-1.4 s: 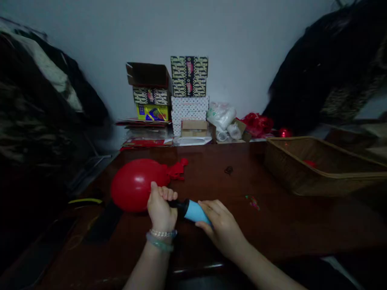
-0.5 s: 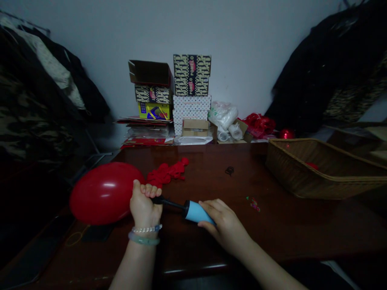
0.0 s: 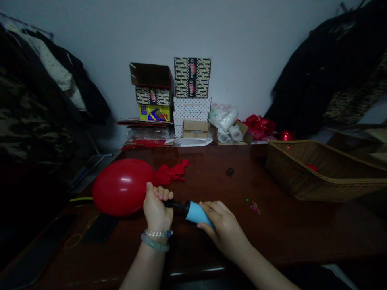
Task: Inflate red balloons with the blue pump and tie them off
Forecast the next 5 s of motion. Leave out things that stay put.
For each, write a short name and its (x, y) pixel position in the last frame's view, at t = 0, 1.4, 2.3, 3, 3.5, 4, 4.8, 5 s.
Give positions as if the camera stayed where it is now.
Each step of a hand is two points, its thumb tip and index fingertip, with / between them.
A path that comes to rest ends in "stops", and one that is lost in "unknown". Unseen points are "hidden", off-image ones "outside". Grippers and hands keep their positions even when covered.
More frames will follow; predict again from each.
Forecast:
inflated red balloon: (124, 187) (134, 188) (111, 191) (133, 187) (113, 194) (125, 187) (123, 189) (116, 189)
left hand: (151, 181)/(156, 195) (155, 180)/(159, 195) (139, 179)/(141, 193) (156, 180)/(158, 195) (140, 181)/(142, 194) (148, 180)/(151, 194) (151, 179)/(154, 195) (139, 178)/(144, 194)

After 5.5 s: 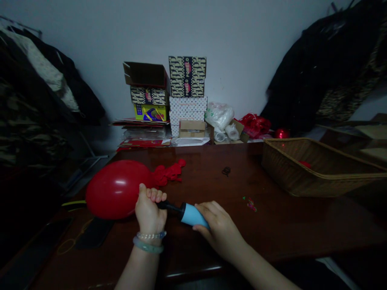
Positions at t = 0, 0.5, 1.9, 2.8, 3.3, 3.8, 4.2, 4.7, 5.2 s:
inflated red balloon: (119, 189) (118, 189) (108, 194) (117, 194) (118, 188) (99, 196) (109, 191) (115, 192) (124, 190)
left hand: (144, 181)/(148, 197) (149, 180)/(151, 197) (138, 181)/(143, 196) (145, 181)/(150, 197) (148, 181)/(151, 198) (132, 182)/(134, 197) (135, 180)/(139, 197) (142, 180)/(146, 197) (152, 182)/(156, 199)

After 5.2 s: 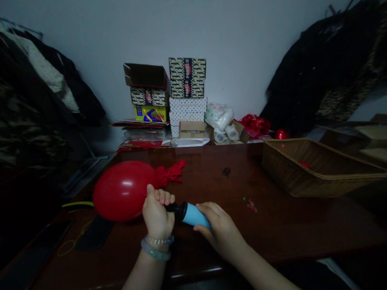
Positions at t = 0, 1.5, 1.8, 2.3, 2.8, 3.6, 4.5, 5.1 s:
inflated red balloon: (125, 191) (128, 191) (104, 190) (106, 194) (119, 189) (113, 195) (106, 194) (113, 193)
left hand: (153, 183)/(157, 200) (150, 182)/(156, 199) (142, 181)/(144, 198) (139, 181)/(144, 198) (150, 181)/(153, 199) (139, 182)/(144, 198) (134, 183)/(136, 200) (136, 184)/(138, 200)
right hand: (196, 227)/(195, 208) (195, 227)/(195, 207) (195, 228)/(194, 207) (200, 224)/(197, 205) (194, 229)/(193, 207) (200, 222)/(197, 204) (199, 226)/(197, 205) (203, 223)/(200, 204)

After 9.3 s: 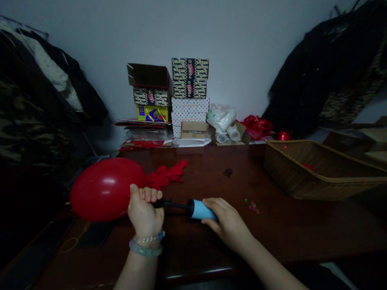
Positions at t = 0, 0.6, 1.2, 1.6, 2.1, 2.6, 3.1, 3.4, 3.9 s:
inflated red balloon: (108, 189) (125, 183) (95, 196) (124, 187) (113, 186) (111, 187) (138, 179) (114, 184) (113, 191)
blue and black hand pump: (200, 210) (193, 213) (197, 213) (193, 216) (190, 216) (193, 219) (190, 218) (188, 219) (194, 218)
left hand: (133, 182)/(142, 199) (152, 182)/(157, 200) (129, 182)/(132, 198) (148, 179)/(152, 196) (148, 178)/(149, 195) (136, 179)/(135, 194) (156, 178)/(157, 194) (144, 177)/(145, 193) (137, 180)/(138, 193)
right hand: (204, 220)/(202, 203) (196, 226)/(196, 206) (202, 225)/(200, 205) (197, 229)/(197, 209) (195, 233)/(195, 211) (198, 233)/(197, 211) (194, 232)/(195, 212) (194, 235)/(194, 212) (198, 232)/(198, 211)

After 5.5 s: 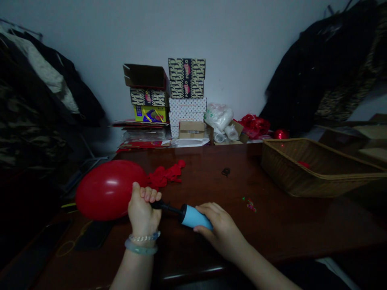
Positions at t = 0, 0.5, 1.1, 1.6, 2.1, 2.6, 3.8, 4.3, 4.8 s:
inflated red balloon: (111, 190) (125, 183) (97, 194) (131, 184) (99, 189) (126, 186) (112, 190) (124, 187) (103, 191)
left hand: (137, 179)/(142, 197) (151, 180)/(154, 198) (131, 182)/(133, 196) (154, 182)/(157, 199) (129, 182)/(131, 198) (148, 182)/(150, 197) (137, 181)/(141, 197) (150, 184)/(157, 201) (134, 182)/(136, 198)

